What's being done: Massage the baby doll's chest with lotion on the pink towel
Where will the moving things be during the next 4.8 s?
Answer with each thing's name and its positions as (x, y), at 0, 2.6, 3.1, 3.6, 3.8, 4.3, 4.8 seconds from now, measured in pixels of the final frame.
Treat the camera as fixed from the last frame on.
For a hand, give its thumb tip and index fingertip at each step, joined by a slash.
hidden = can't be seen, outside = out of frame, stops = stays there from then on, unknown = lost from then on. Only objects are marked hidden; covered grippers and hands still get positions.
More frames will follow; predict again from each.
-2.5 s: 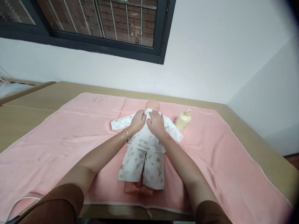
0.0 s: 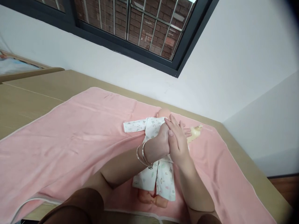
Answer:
right hand: (171, 132)/(169, 117) (198, 198)/(214, 145) (222, 158)/(215, 127) unknown

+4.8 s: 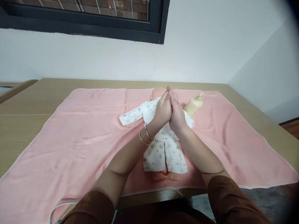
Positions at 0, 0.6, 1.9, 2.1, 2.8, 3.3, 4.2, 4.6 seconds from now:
left hand: (171, 89)/(174, 84) (155, 90)/(159, 94) (158, 99)/(158, 98) (160, 99)/(159, 97) (152, 98)/(156, 100) (152, 98)/(156, 100) (153, 98)/(157, 101) (154, 100)/(157, 100)

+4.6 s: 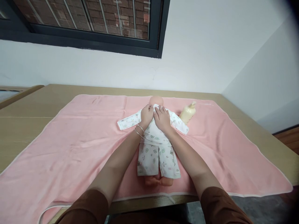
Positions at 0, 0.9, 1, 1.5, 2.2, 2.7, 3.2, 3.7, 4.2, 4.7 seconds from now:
left hand: (151, 107)/(154, 107) (152, 110)/(154, 108) (152, 111)/(154, 108) (154, 111)/(154, 108) (153, 111)/(154, 108) (153, 111)/(154, 112) (153, 111)/(153, 113) (156, 111)/(154, 107) (156, 111)/(154, 108) (154, 111)/(154, 112)
right hand: (155, 112)/(155, 107) (156, 111)/(160, 109) (156, 111)/(160, 109) (157, 111)/(158, 108) (159, 111)/(159, 108) (160, 112)/(160, 112) (160, 111)/(160, 113) (160, 112)/(159, 107) (160, 112)/(160, 108) (160, 111)/(160, 113)

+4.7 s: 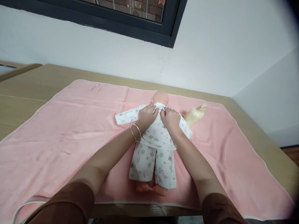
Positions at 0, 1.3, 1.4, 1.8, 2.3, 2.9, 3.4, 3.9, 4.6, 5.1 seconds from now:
right hand: (164, 110)/(163, 112) (164, 110)/(162, 106) (164, 110)/(162, 108) (164, 110)/(163, 107) (164, 110)/(163, 105) (164, 110)/(164, 106) (164, 110)/(164, 105) (164, 110)/(162, 107) stops

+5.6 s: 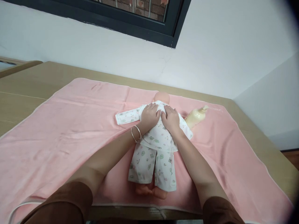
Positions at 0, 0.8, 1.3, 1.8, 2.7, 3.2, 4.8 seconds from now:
left hand: (159, 110)/(159, 106) (156, 110)/(157, 107) (159, 111)/(161, 110) (157, 110)/(158, 109) (156, 110)/(153, 98) (156, 109)/(155, 102) (203, 119)/(207, 117)

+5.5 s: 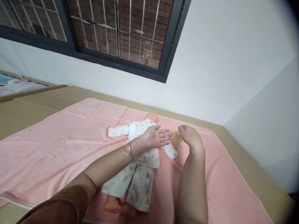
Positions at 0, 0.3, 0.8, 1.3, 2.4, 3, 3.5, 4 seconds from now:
left hand: (161, 126)/(169, 130) (153, 119)/(160, 121) (148, 121)/(154, 119) (152, 122)/(156, 111) (138, 103)/(147, 105) (147, 118)/(150, 119) (145, 118)/(149, 122) (143, 119)/(147, 121)
right hand: (180, 126)/(178, 131) (159, 122)/(163, 115) (137, 142)/(142, 120) (149, 139)/(152, 120) (132, 139)/(131, 125) (147, 132)/(150, 126) (146, 132)/(145, 127) (143, 134)/(141, 128)

